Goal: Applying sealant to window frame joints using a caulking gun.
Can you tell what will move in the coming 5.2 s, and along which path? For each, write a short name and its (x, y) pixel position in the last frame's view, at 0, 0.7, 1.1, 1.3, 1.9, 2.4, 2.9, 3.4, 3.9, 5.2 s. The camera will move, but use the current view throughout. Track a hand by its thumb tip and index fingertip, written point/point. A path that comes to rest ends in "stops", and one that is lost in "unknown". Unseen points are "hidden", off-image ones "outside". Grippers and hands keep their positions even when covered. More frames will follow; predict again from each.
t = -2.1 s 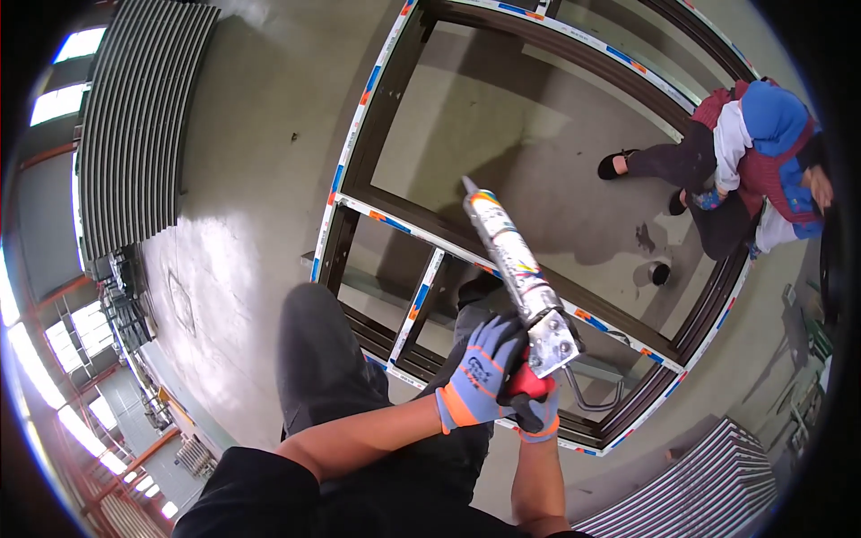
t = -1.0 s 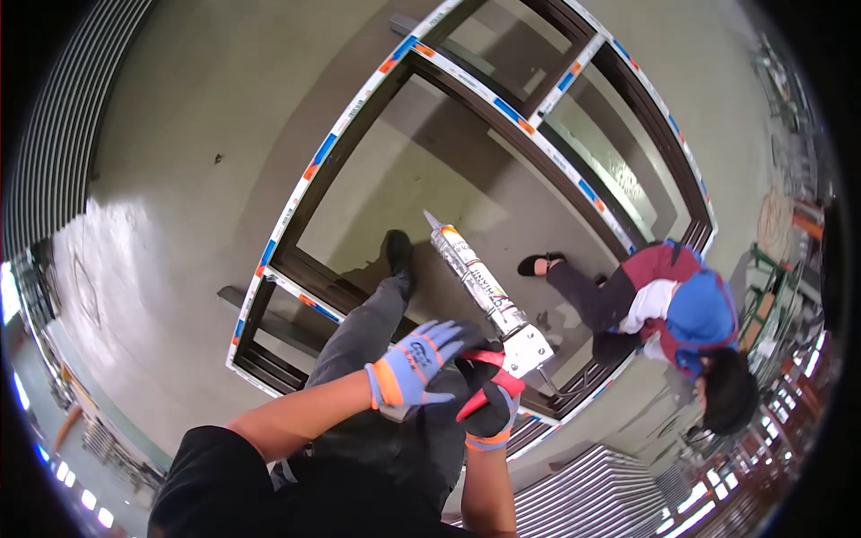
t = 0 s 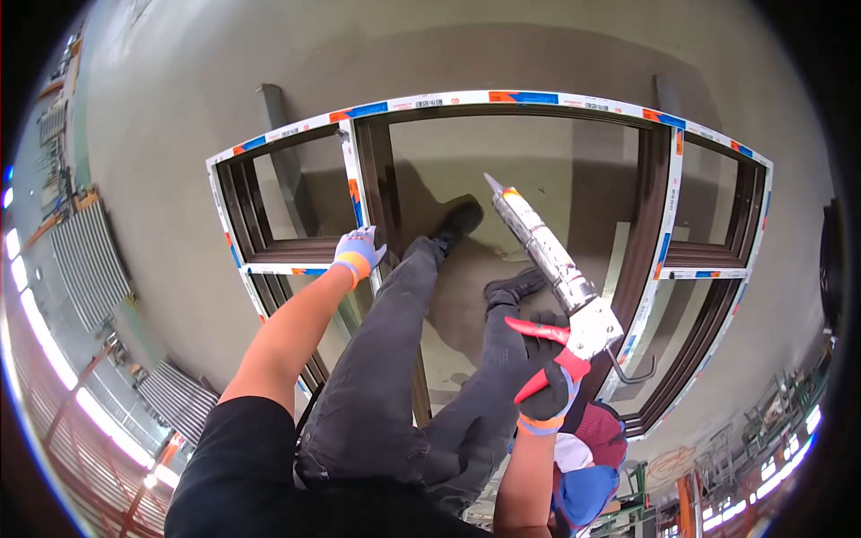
caulking gun with red handle and sealant cartridge: (568, 282) (520, 226) (494, 211) (484, 207) (476, 212) (475, 214) (470, 209) stops
left hand: (386, 247)/(373, 229) (363, 175)/(329, 165) (359, 170)/(328, 159) (357, 170)/(327, 159) (371, 167)/(342, 155) (384, 178)/(352, 165) (383, 180)/(353, 166) (380, 177)/(351, 163) stops
right hand: (548, 369)/(564, 333) (512, 289)/(513, 254) (495, 263)/(494, 233) (489, 257)/(489, 228) (475, 258)/(474, 234) (475, 260)/(467, 250) (470, 254)/(462, 245) (469, 252)/(461, 243) (467, 250)/(460, 241) (463, 255)/(463, 239)

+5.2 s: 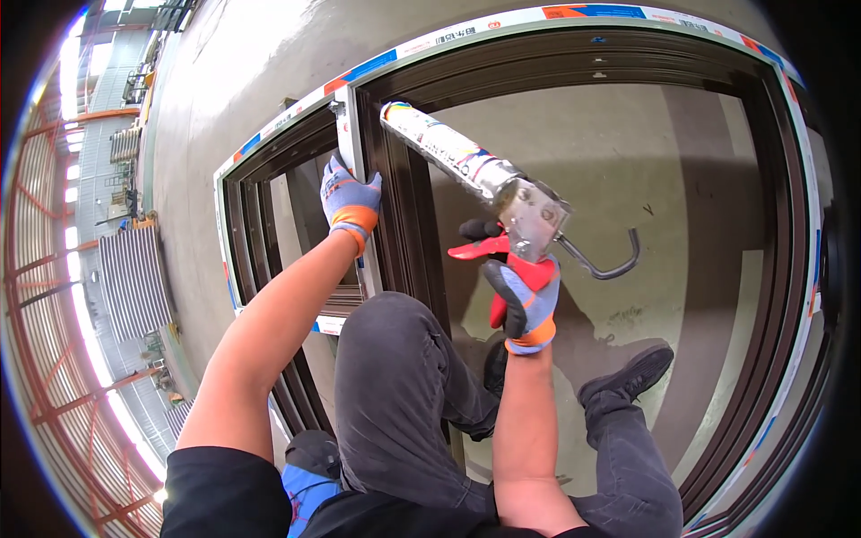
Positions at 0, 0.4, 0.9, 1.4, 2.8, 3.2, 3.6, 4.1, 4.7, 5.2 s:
caulking gun with red handle and sealant cartridge: (492, 178) (514, 183) (491, 177) (487, 176) (489, 186) (491, 184) (522, 186) (498, 174) stops
right hand: (489, 267)/(488, 237) (513, 264)/(502, 235) (486, 245)/(475, 234) (482, 242)/(468, 241) (487, 252)/(478, 251) (485, 254)/(475, 248) (517, 250)/(501, 235) (491, 230)/(480, 221) stops

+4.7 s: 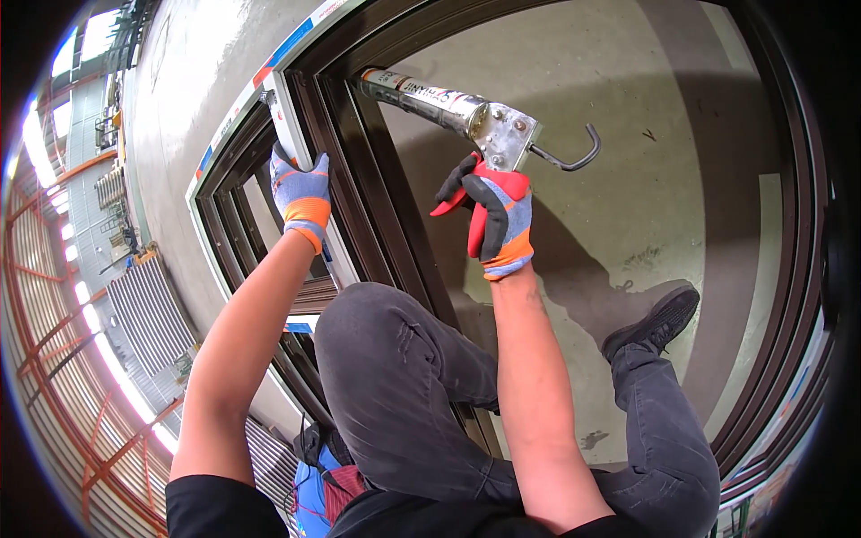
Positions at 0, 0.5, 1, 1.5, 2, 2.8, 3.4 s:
caulking gun with red handle and sealant cartridge: (465, 113) (470, 116) (466, 122) (469, 122) (462, 124) (718, 165) hidden
right hand: (468, 179)/(463, 178) (473, 179)/(466, 181) (477, 186)/(463, 202) (474, 188)/(463, 207) (464, 193)/(457, 199) (674, 234)/(678, 203) (781, 201)/(777, 179)

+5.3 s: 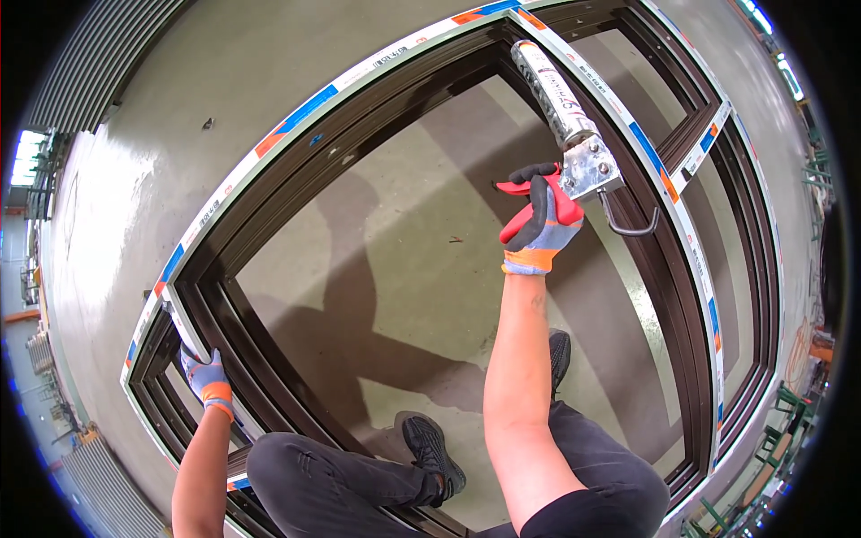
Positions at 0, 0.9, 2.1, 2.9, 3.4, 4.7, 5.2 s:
caulking gun with red handle and sealant cartridge: (573, 126) (570, 152) (539, 133) (539, 136) (545, 142) (459, 188) (508, 181)
right hand: (538, 180)/(520, 181) (543, 209)/(537, 188) (503, 173)/(497, 170) (510, 174)/(492, 180) (510, 184)/(494, 192) (488, 260)/(489, 227) (541, 236)/(534, 204)

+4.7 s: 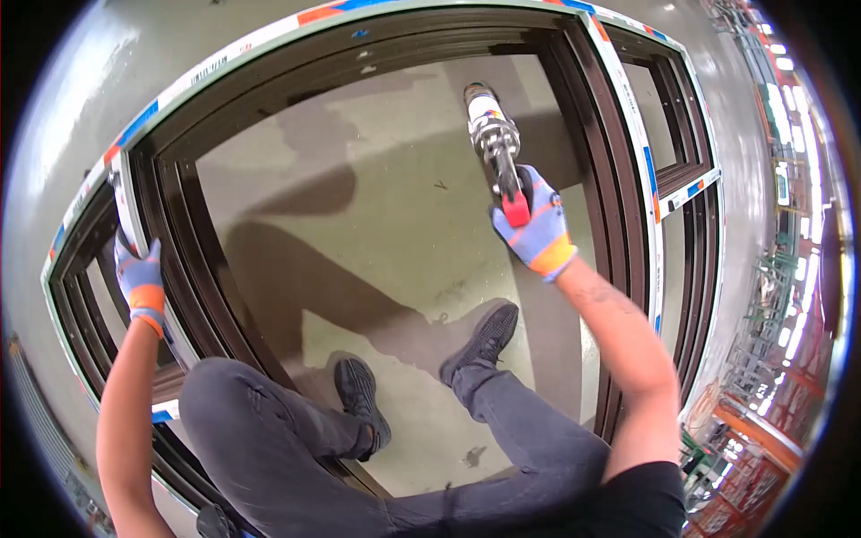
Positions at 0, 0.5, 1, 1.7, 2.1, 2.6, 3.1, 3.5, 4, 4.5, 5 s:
caulking gun with red handle and sealant cartridge: (492, 134) (520, 149) (523, 133) (525, 124) (523, 125) (523, 121) (530, 124) (531, 122) (594, 121) (533, 131) (616, 307)
left hand: (151, 241)/(121, 227) (138, 246)/(111, 232) (137, 249)/(112, 234) (141, 249)/(115, 235) (142, 250)/(117, 234) (141, 249)/(115, 233) (141, 249)/(116, 233) (142, 249)/(118, 234) (140, 252)/(114, 236) (141, 254)/(118, 235) (168, 246)/(134, 238)
right hand: (497, 210)/(507, 180) (533, 208)/(538, 177) (535, 191)/(541, 161) (534, 177)/(543, 151) (529, 179)/(540, 156) (529, 175)/(539, 154) (532, 178)/(541, 160) (530, 172)/(540, 155) (575, 168)/(569, 154) (537, 194)/(522, 186) (610, 388)/(605, 351)

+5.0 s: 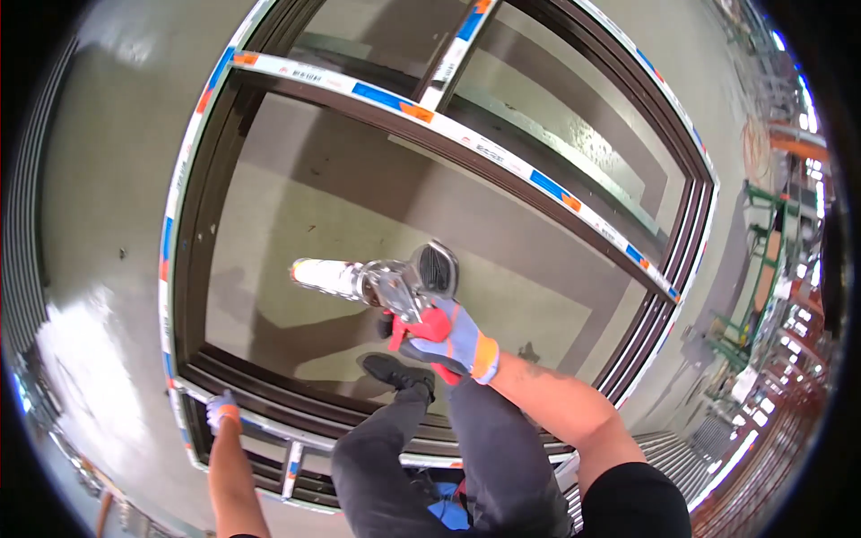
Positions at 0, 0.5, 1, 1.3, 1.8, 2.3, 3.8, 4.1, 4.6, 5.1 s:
caulking gun with red handle and sealant cartridge: (366, 282) (575, 289) (651, 42) outside outside outside outside (422, 15) outside outside
left hand: (224, 395)/(208, 407) (379, 343)/(362, 333) (435, 224)/(421, 208) (383, 179)/(376, 177) (428, 99)/(415, 106) (419, 52)/(410, 55) outside/(422, 3) outside/(410, 6) outside outside
right hand: (398, 344)/(387, 314) (602, 379)/(591, 329) (738, 145)/(702, 121) unknown

